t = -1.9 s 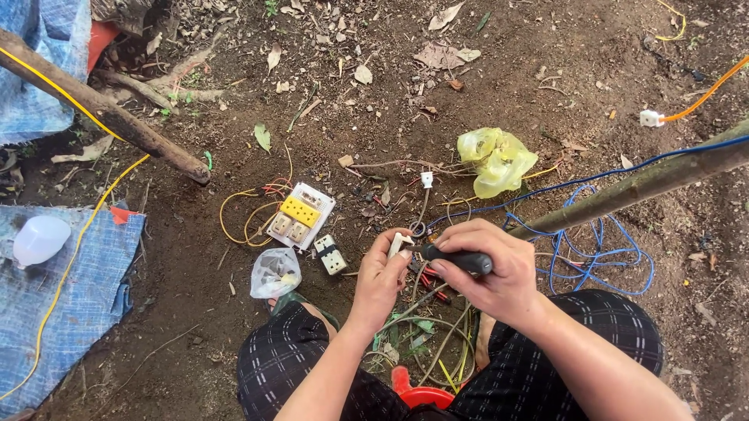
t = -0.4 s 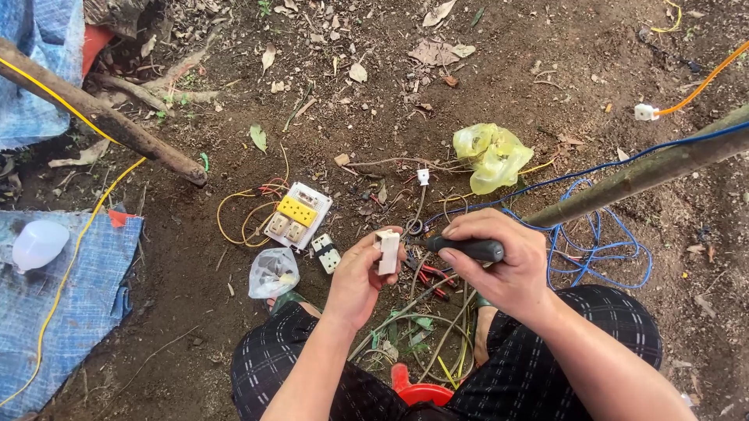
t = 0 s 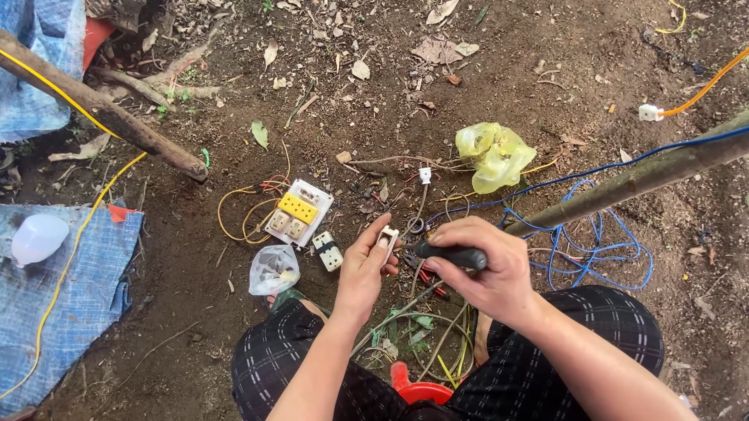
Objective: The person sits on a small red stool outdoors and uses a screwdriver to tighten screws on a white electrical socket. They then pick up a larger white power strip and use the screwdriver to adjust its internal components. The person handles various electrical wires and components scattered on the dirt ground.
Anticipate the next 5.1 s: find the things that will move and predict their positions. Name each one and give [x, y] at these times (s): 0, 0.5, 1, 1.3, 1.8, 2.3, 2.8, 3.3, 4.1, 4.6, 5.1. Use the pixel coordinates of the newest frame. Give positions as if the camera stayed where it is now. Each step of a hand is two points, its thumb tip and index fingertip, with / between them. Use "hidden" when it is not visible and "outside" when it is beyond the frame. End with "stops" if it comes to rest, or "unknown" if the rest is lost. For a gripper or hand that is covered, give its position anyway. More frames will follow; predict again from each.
small white electrical socket: [387, 240] [393, 240] [395, 243] [396, 242] [397, 242] [399, 244] [400, 246] [395, 241] [281, 256] [271, 279] [282, 272]
black-handled screwdriver: [446, 254] [431, 257] [426, 258] [422, 260] [426, 261] [429, 255] [444, 233] [487, 203] [532, 213] [488, 219] [474, 227]
left hand: [382, 242]/[387, 218] [387, 253]/[393, 218] [389, 249]/[392, 218] [388, 247]/[392, 220] [390, 247]/[392, 218] [391, 251]/[393, 221] [392, 250]/[401, 227] [395, 241]/[396, 227] [275, 245]/[278, 239] [267, 278]/[265, 278] [283, 269]/[282, 267]
right hand: [427, 257]/[434, 244] [414, 257]/[418, 248] [409, 260]/[411, 250] [406, 262]/[408, 253] [408, 264]/[411, 253] [413, 258]/[416, 247] [437, 233]/[440, 225] [488, 195]/[492, 188] [534, 204]/[536, 195] [491, 212]/[489, 209] [476, 222]/[475, 220]

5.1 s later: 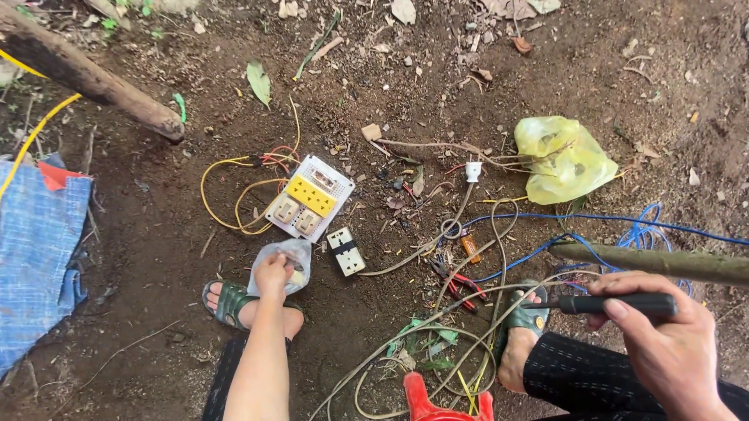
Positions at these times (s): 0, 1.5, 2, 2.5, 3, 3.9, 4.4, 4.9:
black-handled screwdriver: [600, 305] [590, 311] [592, 330] [540, 353] [542, 387] [580, 394] [613, 381] [710, 401]
left hand: [283, 257]/[280, 252] [275, 267]/[275, 258] [289, 262]/[289, 258] [421, 283]/[424, 291] [513, 370]/[515, 375] [343, 262]/[328, 259] [353, 252]/[320, 253] [347, 269]/[338, 270]
right hand: [606, 300]/[603, 297] [594, 310]/[596, 303] [592, 331]/[595, 320] [518, 361]/[518, 347] [525, 390]/[522, 374] [551, 384]/[545, 375] [575, 370]/[572, 366] [655, 381]/[656, 380]

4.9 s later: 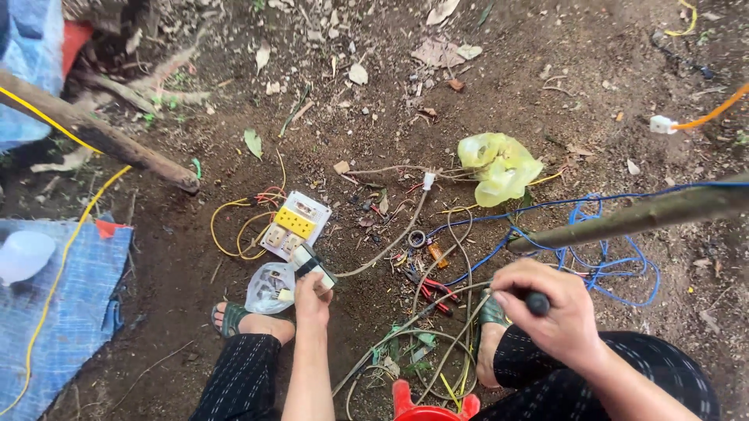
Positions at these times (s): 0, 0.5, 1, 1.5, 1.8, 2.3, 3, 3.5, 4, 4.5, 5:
black-handled screwdriver: [531, 301] [510, 342] [455, 307] [441, 298] [428, 306] [423, 309] [437, 297] [431, 316] [430, 322] [431, 319] [465, 288]
white power strip with black tape: [311, 268] [374, 316] [408, 308] [398, 304] [394, 310] [396, 314] [402, 320] [398, 325] stops
left hand: [319, 274]/[313, 277] [390, 331]/[369, 288] [426, 327]/[408, 276] [417, 320]/[398, 274] [414, 324]/[395, 281] [414, 328]/[396, 292] [418, 339]/[405, 286] [414, 343]/[401, 294] [414, 342]/[399, 293] [416, 344]/[403, 297] [411, 337]/[401, 288]
right hand: [494, 293]/[495, 292] [466, 336]/[468, 334] [423, 295]/[424, 290] [418, 282]/[417, 278] [408, 287]/[409, 284] [413, 291]/[412, 289] [414, 295]/[414, 288] [408, 305]/[412, 299] [408, 306]/[410, 302] [408, 309]/[418, 305] [448, 310]/[446, 274]

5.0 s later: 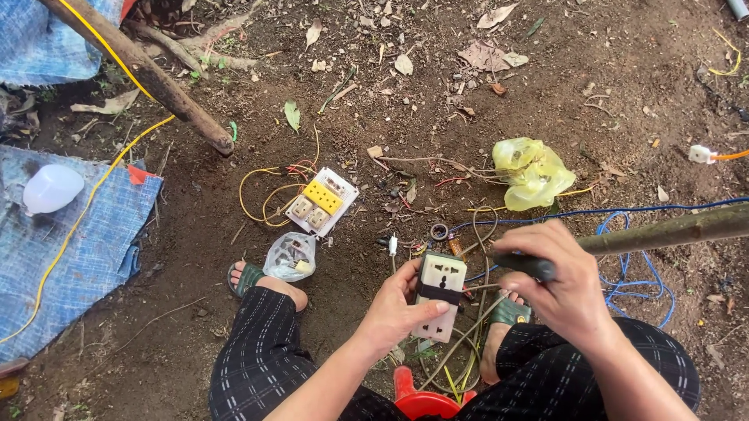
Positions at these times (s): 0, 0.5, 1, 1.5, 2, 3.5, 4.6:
black-handled screwdriver: [517, 262] [498, 284] [485, 282] [487, 284] [474, 279] [443, 266] [445, 263]
white power strip with black tape: [438, 296] [435, 293] [433, 293] [435, 293] [431, 290] [398, 258] [398, 258]
left hand: [450, 307]/[439, 264] [446, 298]/[436, 266] [443, 297]/[437, 265] [445, 298]/[439, 267] [441, 296]/[432, 262] [412, 275]/[394, 237] [412, 274]/[391, 238]
right hand: [500, 279]/[497, 248] [481, 301]/[491, 279] [477, 293]/[476, 269] [472, 299]/[472, 272] [467, 298]/[477, 278] [460, 280]/[456, 267] [461, 274]/[457, 266]

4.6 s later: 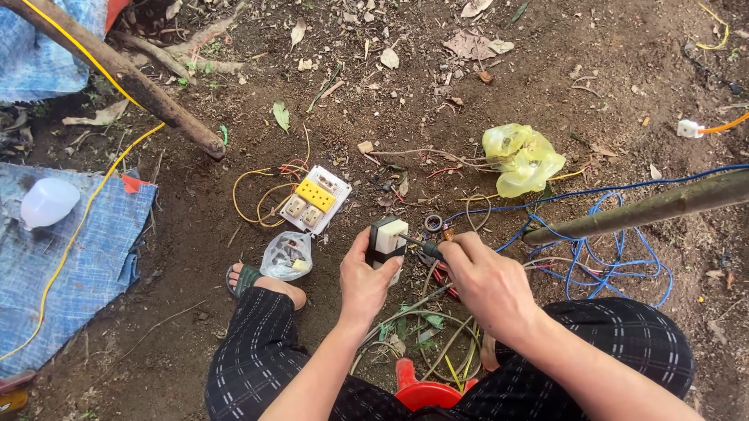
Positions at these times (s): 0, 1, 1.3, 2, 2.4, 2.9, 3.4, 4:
black-handled screwdriver: [433, 250] [443, 252] [439, 253] [434, 253] [435, 252] [441, 253] [468, 230] [466, 249]
white power strip with black tape: [387, 249] [399, 259] [397, 259] [389, 252] [390, 251] [394, 252] [381, 240] [411, 251]
left hand: [402, 264]/[380, 230] [413, 268]/[397, 233] [411, 270]/[396, 235] [404, 265]/[390, 233] [403, 264]/[389, 232] [409, 266]/[393, 231] [394, 250]/[376, 219] [418, 262]/[435, 250]
right hand: [449, 261]/[445, 253] [448, 264]/[456, 250] [455, 264]/[451, 254] [453, 264]/[449, 254] [448, 266]/[456, 261] [445, 267]/[452, 248] [452, 252]/[456, 227] [461, 240]/[440, 246]

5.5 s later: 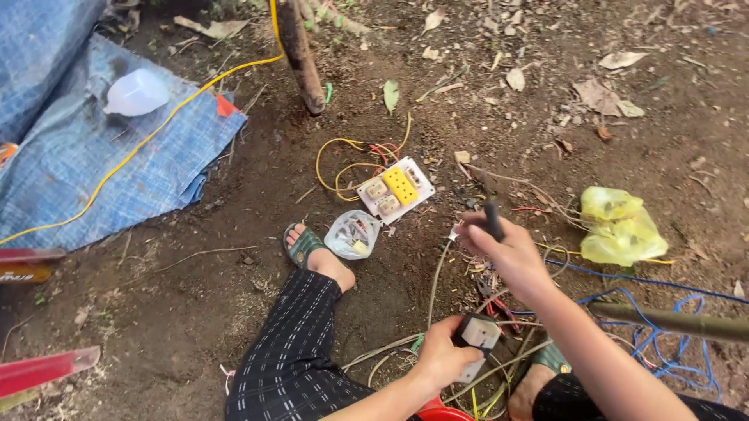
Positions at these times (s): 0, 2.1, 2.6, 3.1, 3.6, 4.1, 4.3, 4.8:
black-handled screwdriver: [491, 219] hidden hidden hidden [600, 301] [677, 327] [695, 320] [665, 306]
white power strip with black tape: [474, 346] hidden hidden hidden [552, 305] [620, 329] [607, 311] [551, 268]
left hand: [482, 357]/[477, 325] [360, 173]/[360, 164] [360, 169]/[358, 166] [351, 230]/[349, 228] [388, 212]/[381, 214] [663, 386]/[628, 284] [612, 314]/[605, 274] [545, 227]/[573, 239]

